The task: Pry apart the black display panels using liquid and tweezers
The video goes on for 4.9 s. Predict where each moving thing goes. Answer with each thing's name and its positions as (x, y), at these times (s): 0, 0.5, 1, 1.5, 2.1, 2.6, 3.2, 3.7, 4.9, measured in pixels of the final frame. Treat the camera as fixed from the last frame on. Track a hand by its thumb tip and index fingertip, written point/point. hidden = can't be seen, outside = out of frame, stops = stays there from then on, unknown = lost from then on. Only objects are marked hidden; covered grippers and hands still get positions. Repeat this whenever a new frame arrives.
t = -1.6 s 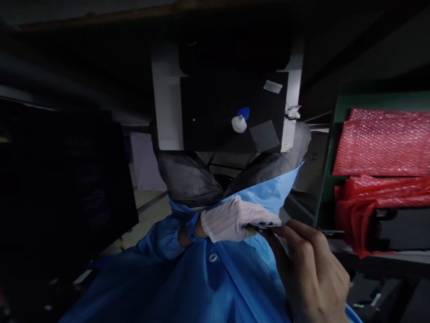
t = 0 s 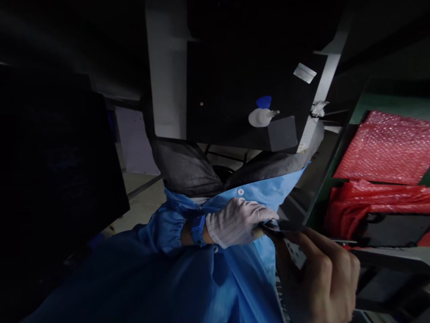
black display panel: (299, 232) (299, 234) (295, 230) (283, 217) (284, 225) (295, 231) (296, 234) (295, 235) (294, 238)
translucent squeeze bottle with needle tip: (261, 118) (261, 118) (261, 118) (261, 118) (258, 148) (218, 208) (218, 220) (220, 222) (222, 225)
left hand: (261, 224)/(273, 219) (269, 233)/(277, 219) (269, 227)/(276, 213) (238, 153)/(230, 134) (252, 148)/(258, 137) (217, 215)/(221, 191) (214, 211)/(219, 202) (220, 212)/(222, 205) (219, 222)/(221, 206)
right hand: (280, 227)/(285, 233) (280, 231)/(281, 233) (280, 223)/(281, 226) (280, 213)/(281, 213) (277, 222)/(280, 217) (273, 230)/(279, 226) (273, 242)/(271, 232) (271, 244)/(271, 236) (270, 247)/(273, 236)

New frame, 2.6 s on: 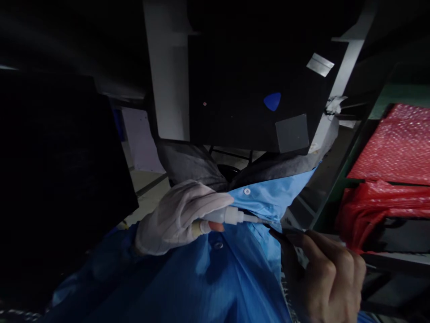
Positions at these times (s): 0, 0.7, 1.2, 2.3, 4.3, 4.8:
translucent squeeze bottle with needle tip: (223, 215) (223, 227) (225, 230) (227, 233) (222, 230) (170, 170)
left hand: (222, 224)/(226, 197) (219, 217)/(224, 208) (225, 220)/(228, 211) (224, 230)/(226, 213) (218, 216)/(223, 212) (168, 173)/(175, 149)
right hand: (281, 237)/(287, 234) (281, 249)/(279, 240) (279, 250)/(279, 244) (277, 254)/(281, 244) (268, 257)/(283, 243) (284, 247)/(283, 239)

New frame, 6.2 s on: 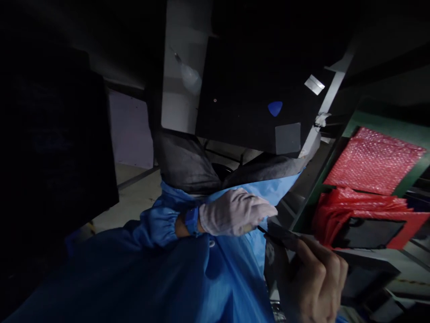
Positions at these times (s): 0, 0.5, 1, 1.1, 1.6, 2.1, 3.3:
black display panel: (289, 240) (308, 258) (324, 267) (324, 264) (324, 261) (324, 260) (298, 246)
left hand: (261, 220)/(275, 213) (283, 239)/(288, 240) (293, 247)/(291, 242) (292, 245)/(290, 241) (290, 241)/(288, 238) (294, 238)/(289, 237) (267, 236)/(277, 236)
right hand: (281, 238)/(282, 240) (291, 260)/(297, 278) (312, 269)/(315, 297) (319, 267)/(317, 294) (318, 264)/(319, 289) (315, 261)/(316, 289) (293, 246)/(312, 259)

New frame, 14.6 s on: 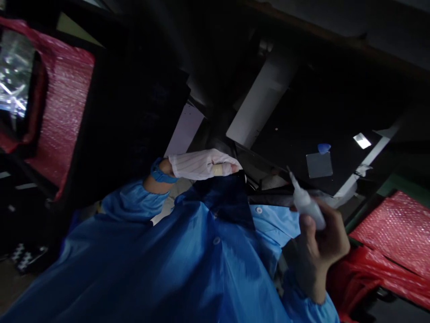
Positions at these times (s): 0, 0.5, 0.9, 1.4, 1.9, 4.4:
translucent squeeze bottle with needle tip: (308, 206) (285, 245) (280, 241) (279, 240) (329, 197) (308, 134)
thin gray square plastic card: (319, 165) (319, 165) (319, 165) (319, 165) (319, 165) (263, 212)
left hand: (240, 168)/(236, 182) (237, 163)/(236, 175) (237, 164)/(234, 177) (238, 163)/(236, 175) (241, 168)/(241, 173) unknown
right hand: (300, 211)/(302, 199) (273, 236)/(278, 230) (271, 232)/(274, 226) (271, 230)/(273, 224) (314, 200)/(328, 198) (261, 216)/(259, 221)

